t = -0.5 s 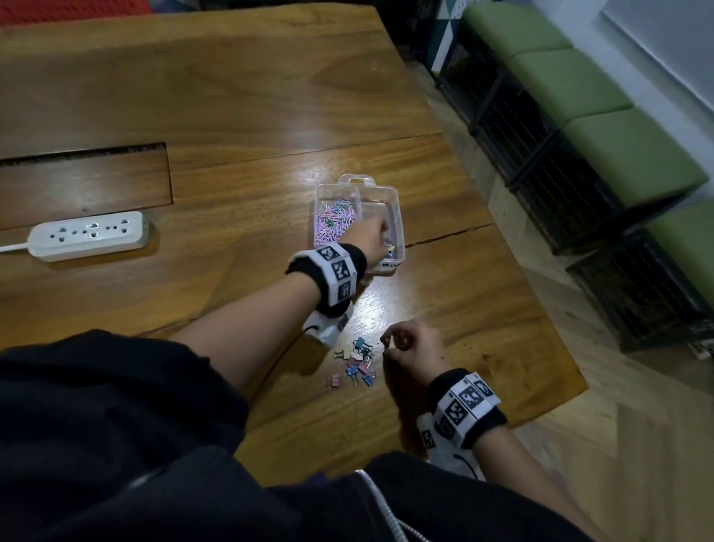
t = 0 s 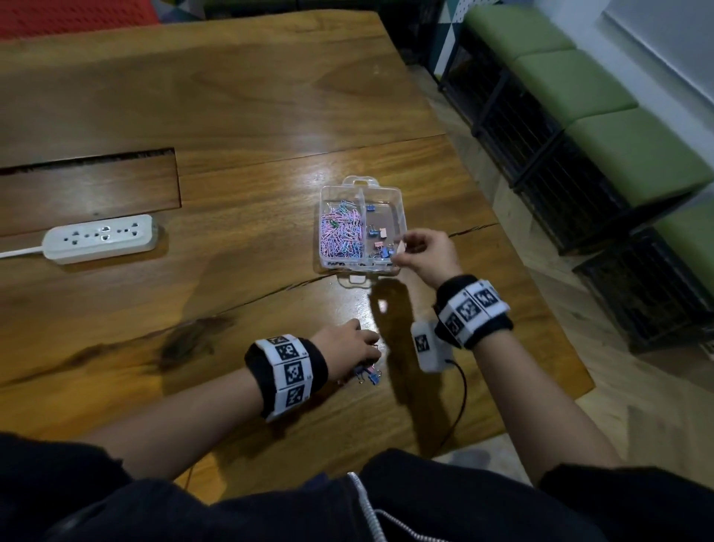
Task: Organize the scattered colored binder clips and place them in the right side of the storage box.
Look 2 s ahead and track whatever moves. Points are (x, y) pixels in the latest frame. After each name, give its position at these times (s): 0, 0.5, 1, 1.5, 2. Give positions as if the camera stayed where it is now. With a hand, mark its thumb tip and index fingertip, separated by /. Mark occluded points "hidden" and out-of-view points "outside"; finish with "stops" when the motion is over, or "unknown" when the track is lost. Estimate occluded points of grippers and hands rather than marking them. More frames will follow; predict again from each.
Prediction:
bunch of teal binder clips: (356, 343) (345, 340) (390, 227) hidden hidden
small blue binder clip: (373, 378) (364, 374) (378, 368) (391, 362) hidden
left hand: (351, 365)/(385, 347) (347, 344)/(353, 334) (394, 237)/(391, 230) (339, 392)/(376, 356) (340, 388)/(346, 383)
right hand: (392, 256)/(393, 238) (368, 374)/(364, 333) (384, 372)/(375, 365) (393, 371)/(381, 359) (399, 307)/(390, 290)

